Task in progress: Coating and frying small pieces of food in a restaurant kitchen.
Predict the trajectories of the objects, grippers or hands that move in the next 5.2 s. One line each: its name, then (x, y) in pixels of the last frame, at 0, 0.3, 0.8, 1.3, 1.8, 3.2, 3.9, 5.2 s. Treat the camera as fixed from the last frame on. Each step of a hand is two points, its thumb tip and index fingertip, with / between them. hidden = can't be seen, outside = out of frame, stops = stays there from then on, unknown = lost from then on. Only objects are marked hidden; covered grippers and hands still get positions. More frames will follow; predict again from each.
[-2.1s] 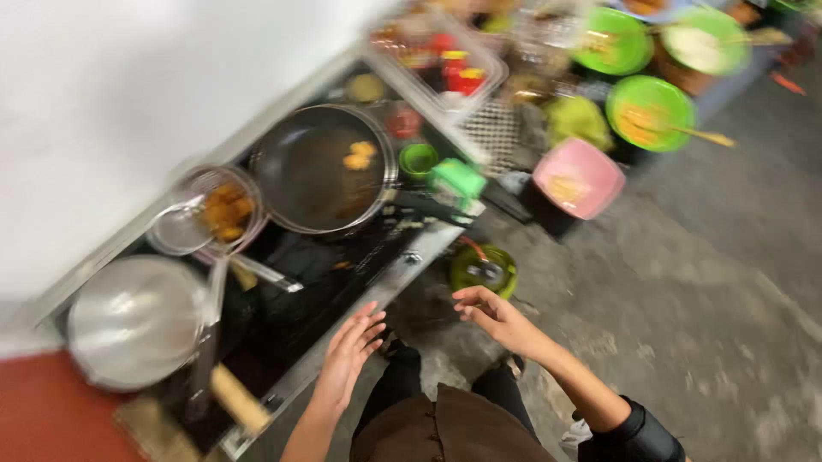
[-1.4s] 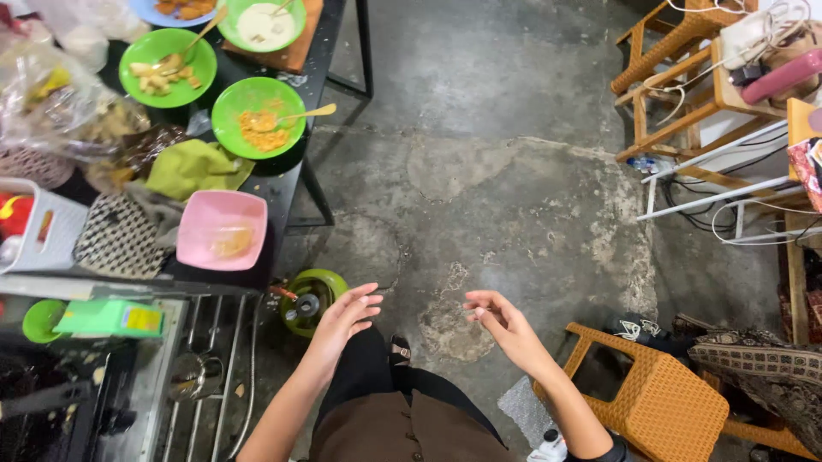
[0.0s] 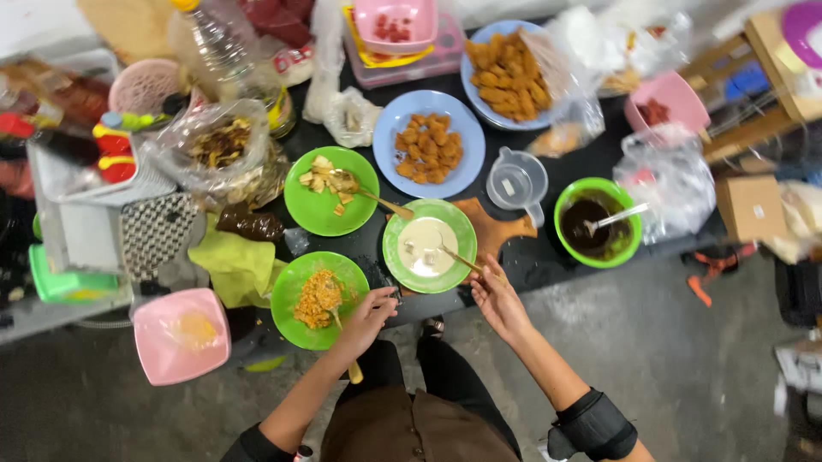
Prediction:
green bowl of breadcrumbs: (320, 299) (320, 299) (312, 304) (322, 298) (355, 296) (351, 295) stops
gold batter spoon: (467, 263) (458, 245) (466, 236) (458, 251) (458, 251) (466, 260) (468, 260) (406, 273)
left hand: (390, 303)/(393, 291) (385, 300)/(374, 285) (291, 325)/(250, 326) (285, 315)/(273, 310) (321, 316)/(306, 307) (311, 314)/(318, 311) (309, 313)/(311, 310) (317, 330)/(312, 323)
right hand: (490, 270)/(486, 257) (491, 248)/(475, 245) (499, 243)/(487, 237) (491, 249)/(476, 246) (491, 250)/(477, 247) (506, 257)/(494, 251) (506, 269)/(494, 261) (462, 253)/(445, 259)

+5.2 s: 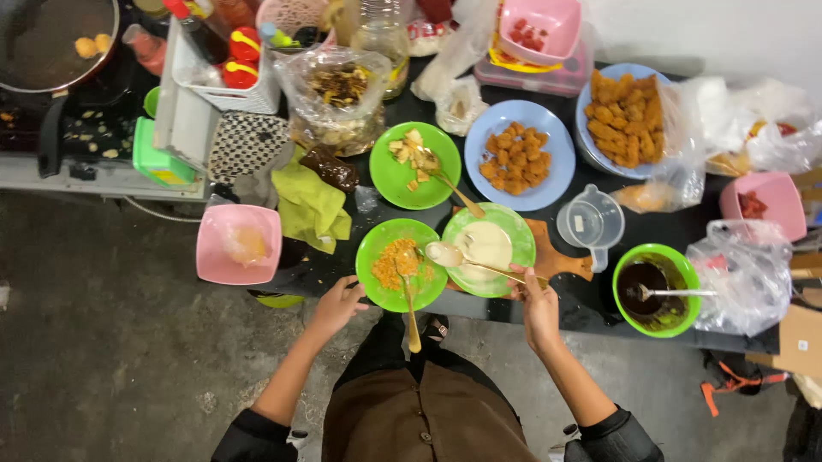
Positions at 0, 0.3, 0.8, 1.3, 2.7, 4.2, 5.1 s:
gold batter spoon: (480, 266) (429, 263) (492, 256) (512, 258) (512, 288) (480, 267) (520, 265)
left hand: (361, 284)/(356, 277) (360, 287)/(359, 281) (352, 285)/(352, 281) (357, 272)/(359, 270) stops
right hand: (530, 271)/(509, 269) (466, 265)/(451, 263) (539, 273)/(521, 269) (546, 267)/(530, 265) (538, 313)/(532, 304) (521, 279)/(505, 272) (550, 290)/(540, 278)

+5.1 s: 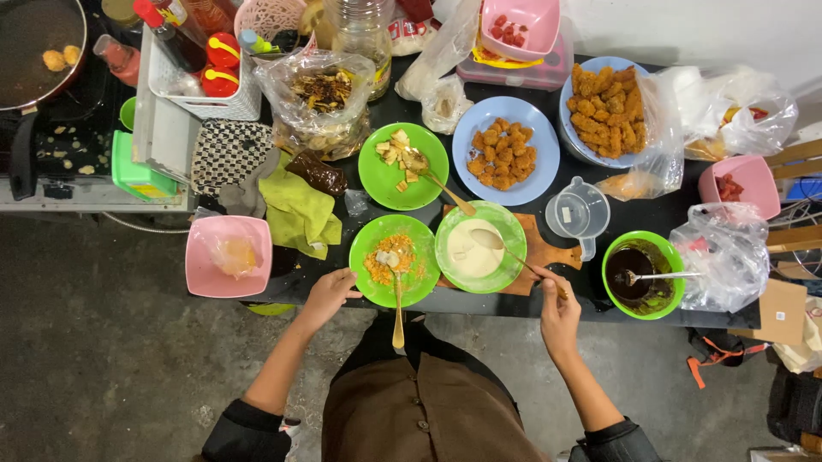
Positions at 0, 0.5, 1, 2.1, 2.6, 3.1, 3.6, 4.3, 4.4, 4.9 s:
gold batter spoon: (516, 258) (507, 281) (509, 281) (504, 263) (504, 281) (435, 272) (418, 269) (505, 264) (511, 268) (506, 281)
right hand: (547, 280)/(537, 269) (544, 294)/(529, 290) (556, 282)/(538, 282) (550, 273)/(532, 267) (544, 289)/(528, 284) (473, 273)/(456, 268) (454, 276)/(441, 269) (540, 284)/(528, 272) (540, 286)/(526, 276) (453, 341)/(444, 329)

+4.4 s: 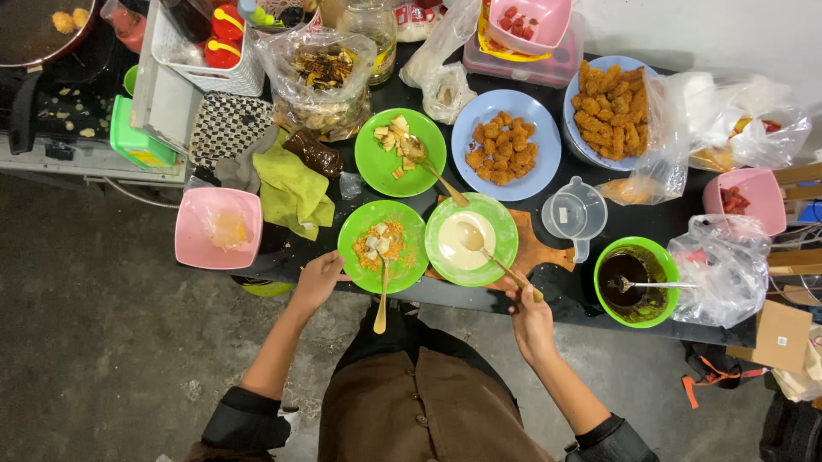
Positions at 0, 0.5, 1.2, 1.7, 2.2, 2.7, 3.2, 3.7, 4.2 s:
green bowl of breadcrumbs: (383, 246) (383, 248) (376, 257) (383, 255) (387, 260) (381, 261) (372, 264) stops
gold breadcrumb spoon: (383, 287) (383, 287) (415, 275) (412, 281) (396, 283) (403, 299) (403, 280) (397, 272) (399, 284)
left hand: (342, 258)/(341, 252) (341, 265)/(340, 254) (323, 261)/(326, 252) (336, 252)/(343, 233) (344, 272)/(339, 274) (339, 257)/(343, 238) (331, 272)/(328, 260) (328, 278)/(325, 266) (325, 272)/(327, 260)
right hand: (528, 285)/(516, 274) (434, 331)/(427, 319) (434, 279)/(425, 287) (438, 286)/(425, 287) (432, 294)/(419, 296) (445, 306)/(427, 308) (457, 293)/(434, 293) (449, 286)/(428, 284) (435, 288)/(420, 286)

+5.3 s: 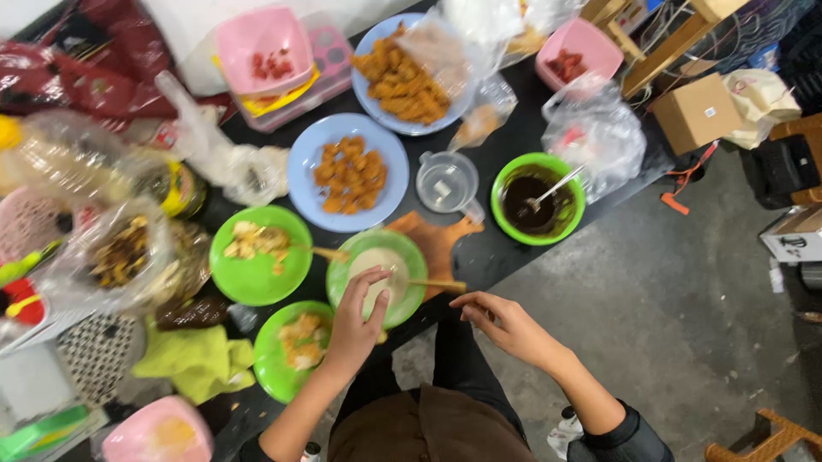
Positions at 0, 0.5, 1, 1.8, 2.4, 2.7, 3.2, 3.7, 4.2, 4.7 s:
clear plastic bag of breadcrumbs: (456, 83) (456, 83) (458, 83) (438, 90) (175, 346) (145, 402) (204, 335) (163, 386) (179, 388) (164, 388)
left hand: (386, 293)/(386, 276) (472, 181)/(470, 165) (467, 134)/(453, 126) (431, 165)/(427, 158) (150, 416)/(162, 402) (119, 440)/(131, 427) (182, 398)/(186, 381) (57, 452)/(70, 444) outside/(36, 459) outside/(4, 460)
right hand: (466, 312)/(454, 302) (553, 170)/(541, 165) (514, 127)/(507, 104) (512, 153)/(498, 140) (229, 349)/(175, 234) (137, 381)/(123, 359) (169, 290)/(184, 282) (262, 287)/(267, 283) (297, 299)/(296, 291) (296, 304)/(297, 299)

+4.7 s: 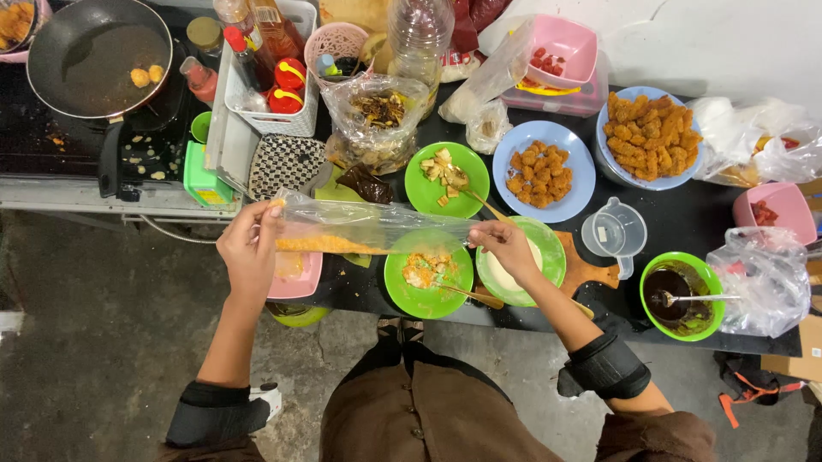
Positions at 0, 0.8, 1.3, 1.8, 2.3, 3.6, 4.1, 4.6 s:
clear plastic bag of breadcrumbs: (370, 230) (363, 226) (365, 225) (366, 225) (364, 233) (422, 218) (732, 214) outside
left hand: (273, 208)/(273, 204) (265, 199)/(262, 195) (268, 198)/(265, 194) (270, 200)/(264, 193) (264, 211)/(260, 203) (316, 239)/(311, 237) (496, 217)/(499, 210) (695, 235)/(698, 227)
right hand: (475, 234)/(470, 232) (461, 232)/(458, 230) (466, 232)/(461, 231) (465, 234)/(460, 232) (469, 238)/(464, 236) (542, 195)/(542, 183) outside outside

